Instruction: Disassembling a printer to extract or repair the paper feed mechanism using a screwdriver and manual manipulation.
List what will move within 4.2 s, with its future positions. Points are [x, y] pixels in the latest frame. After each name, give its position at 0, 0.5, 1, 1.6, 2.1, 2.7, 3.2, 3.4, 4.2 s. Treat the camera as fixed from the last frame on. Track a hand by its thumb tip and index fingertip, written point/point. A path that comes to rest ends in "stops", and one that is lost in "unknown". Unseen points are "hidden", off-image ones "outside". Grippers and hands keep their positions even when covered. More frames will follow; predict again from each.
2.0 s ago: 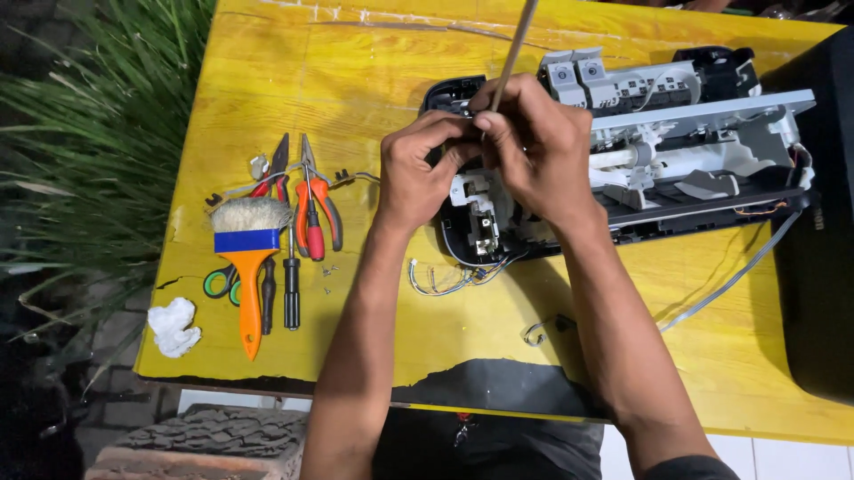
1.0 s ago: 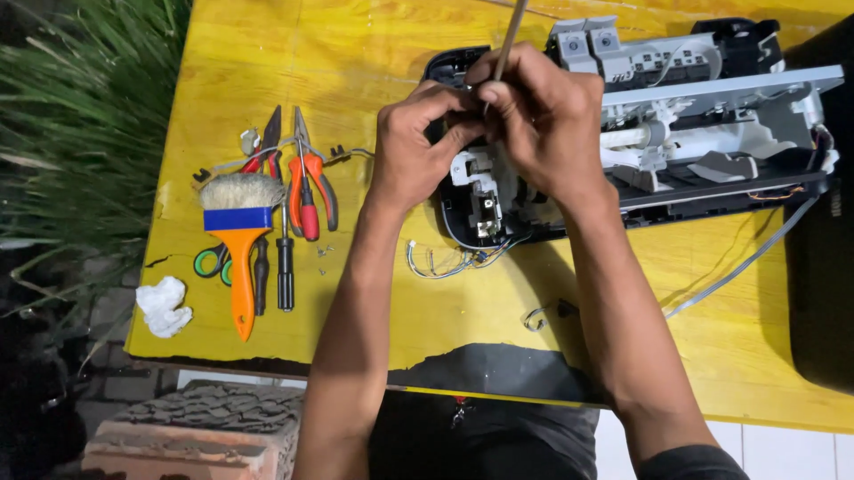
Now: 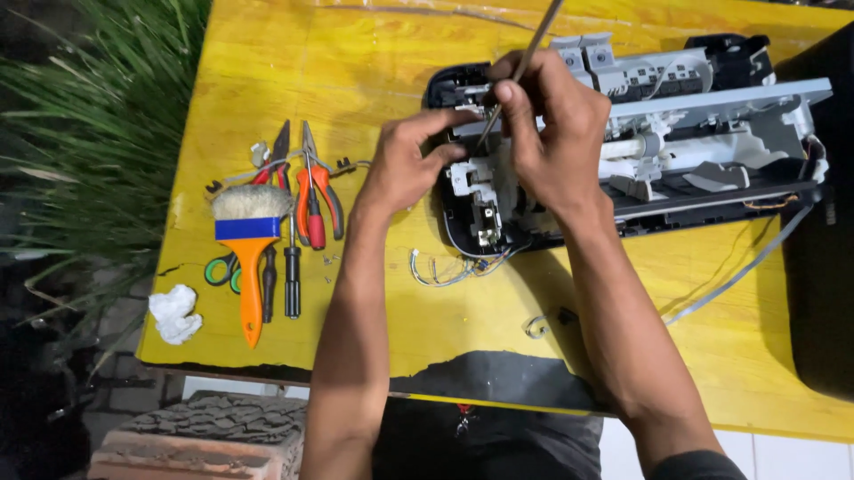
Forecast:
long screwdriver with yellow handle: [532, 47] [585, 50] [594, 46] [514, 26] [501, 29] [509, 43] [509, 40] [504, 41] [513, 28]
left hand: [471, 150]/[477, 112] [463, 126]/[476, 103] [462, 131]/[470, 110] [451, 131]/[467, 108] [450, 140]/[465, 109] [443, 140]/[463, 121] [444, 141]/[466, 122] [445, 143]/[465, 124] [467, 131]/[472, 119]
right hand: [501, 79]/[499, 79] [519, 91]/[511, 101] [512, 101]/[505, 105] [482, 77]/[479, 78] [469, 83]/[473, 89] [475, 87]/[478, 95] [473, 90]/[477, 101] [469, 88]/[477, 97] [473, 94]/[474, 95]

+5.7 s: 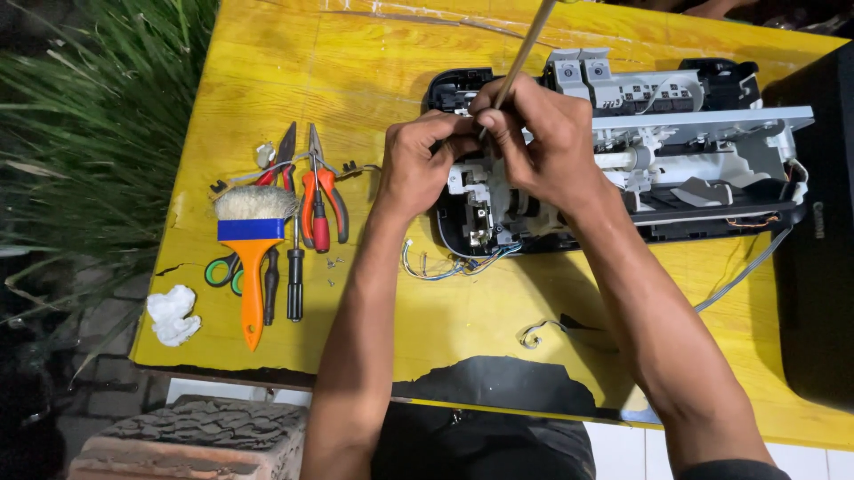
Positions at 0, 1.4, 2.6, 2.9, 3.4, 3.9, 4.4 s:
long screwdriver with yellow handle: [524, 51] [524, 55] [508, 55] [496, 51] [512, 44] [521, 34] [525, 28]
left hand: [468, 142]/[482, 125] [468, 142]/[482, 129] [480, 136]/[479, 118] [477, 138]/[467, 121] [488, 140]/[475, 127] stops
right hand: [483, 110]/[484, 112] [485, 101]/[484, 103] [475, 101]/[479, 106] [477, 109]/[470, 107] [488, 100]/[498, 91] [487, 103]/[495, 97] [485, 101]/[485, 99]

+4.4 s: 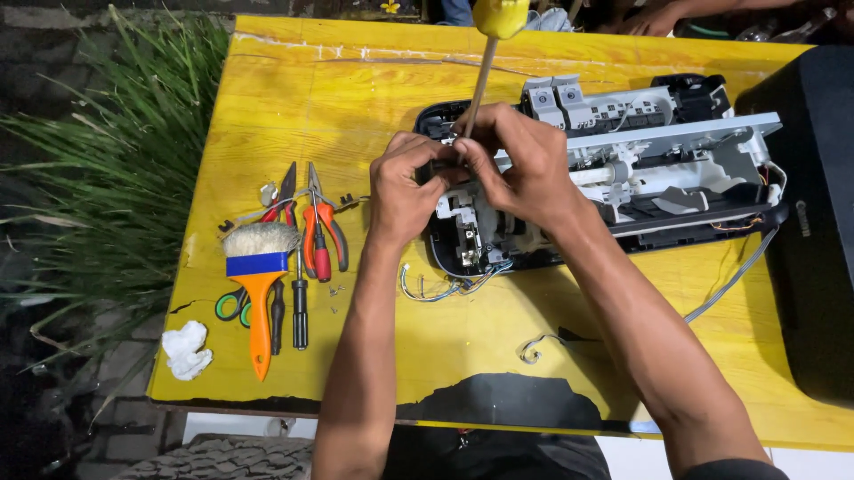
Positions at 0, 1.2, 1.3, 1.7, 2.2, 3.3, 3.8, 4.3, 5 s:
long screwdriver with yellow handle: [486, 69] [509, 98] [507, 112] [516, 134] [509, 88] [549, 75] [550, 76] [533, 81] [502, 95]
left hand: [466, 167]/[457, 163] [465, 170]/[460, 164] [464, 171]/[460, 165] [467, 175]/[462, 170] [455, 169]/[457, 158] [437, 176]/[434, 195] [440, 191]/[445, 196] [440, 193]/[434, 214] [425, 165]/[450, 195]
right hand: [458, 134]/[458, 132] [458, 151]/[464, 151] [458, 155]/[461, 155] [464, 162]/[461, 167] [458, 142]/[461, 145] [488, 125]/[485, 121] [490, 125]/[488, 123] [476, 133]/[474, 131] [454, 148]/[452, 150]

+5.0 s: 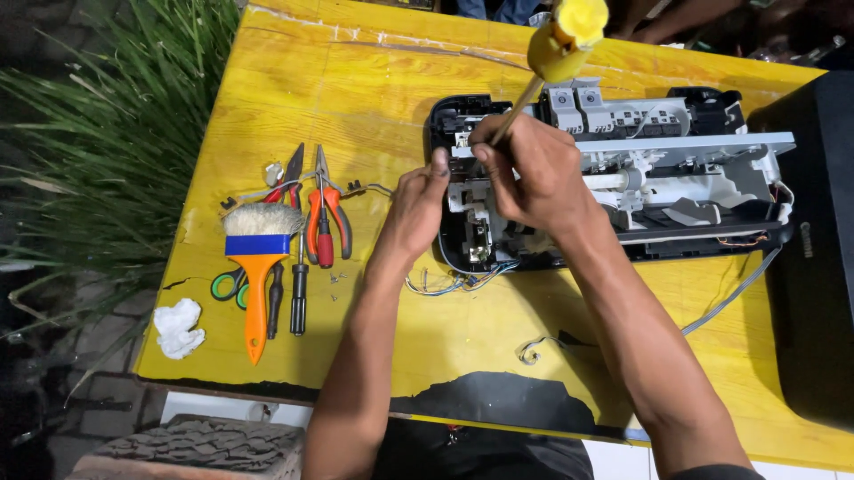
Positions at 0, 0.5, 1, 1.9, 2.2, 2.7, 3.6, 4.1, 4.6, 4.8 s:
long screwdriver with yellow handle: [532, 88] [503, 104] [496, 89] [515, 72] [516, 59] [482, 50] [502, 62] [504, 63] [513, 59] [523, 47]
left hand: [443, 155]/[462, 189] [441, 148]/[455, 160] [442, 152]/[457, 154] [453, 162]/[445, 151] [508, 106]/[520, 62] [502, 94]/[505, 88] [512, 93]/[503, 91] [517, 101]/[497, 97] [531, 88]/[512, 53] [560, 29]/[549, 22]
right hand: [478, 139]/[475, 141] [467, 148]/[462, 150] [469, 146]/[468, 148] [473, 133]/[485, 141] [487, 124]/[492, 133] [462, 139]/[488, 121] [481, 119]/[505, 135] [480, 120]/[486, 130] [502, 126]/[498, 145] [479, 127]/[505, 146]

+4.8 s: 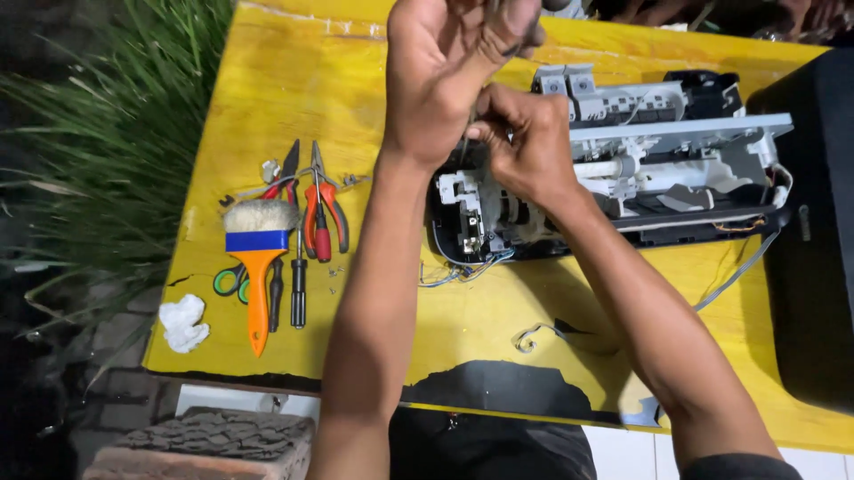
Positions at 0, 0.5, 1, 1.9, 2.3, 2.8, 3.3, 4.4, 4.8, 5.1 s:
long screwdriver with yellow handle: [502, 33] outside [504, 21] outside [480, 52] [479, 62] [481, 66] [504, 60] [491, 61] [504, 62]
left hand: [529, 15]/[520, 7] outside outside outside [501, 101]/[515, 48] [490, 112]/[502, 89] [489, 120]/[478, 102] [489, 115]/[485, 99] [491, 120]/[486, 106] [507, 122]/[477, 114]
right hand: [466, 115]/[493, 133] [477, 117]/[500, 138] [471, 118]/[485, 142] [473, 120]/[495, 134] [462, 126]/[487, 136] [455, 140]/[465, 131] [494, 142]/[482, 156] [452, 142]/[478, 143] [459, 141]/[488, 157] [467, 131]/[491, 146]

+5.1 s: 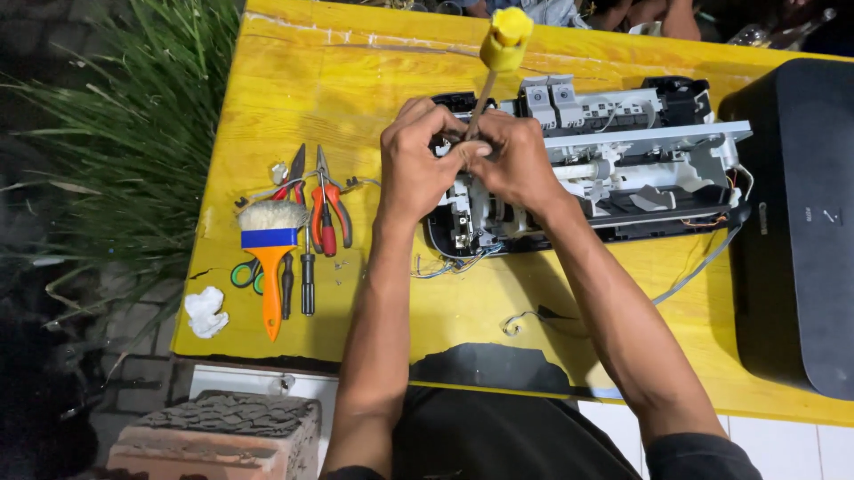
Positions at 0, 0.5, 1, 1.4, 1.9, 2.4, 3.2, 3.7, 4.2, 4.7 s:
long screwdriver with yellow handle: [487, 88] [466, 90] [474, 84] [479, 85] [475, 82] [472, 82] [474, 68] [463, 69] [474, 67] [510, 69]
left hand: [489, 142]/[464, 134] [470, 144]/[457, 133] [468, 138]/[468, 127] [476, 141]/[462, 128] [469, 138]/[472, 122] [483, 146]/[469, 118] [473, 139]/[466, 112] [476, 133]/[449, 118] [475, 138]/[458, 115] [431, 148]/[436, 129]
right hand: [457, 145]/[478, 158] [444, 158]/[470, 164] [450, 156]/[470, 164] [446, 153]/[470, 155] [450, 154]/[466, 164] [459, 150]/[468, 155] [455, 147]/[470, 142] [449, 146]/[466, 141] [456, 138]/[466, 136] [465, 128]/[473, 129]

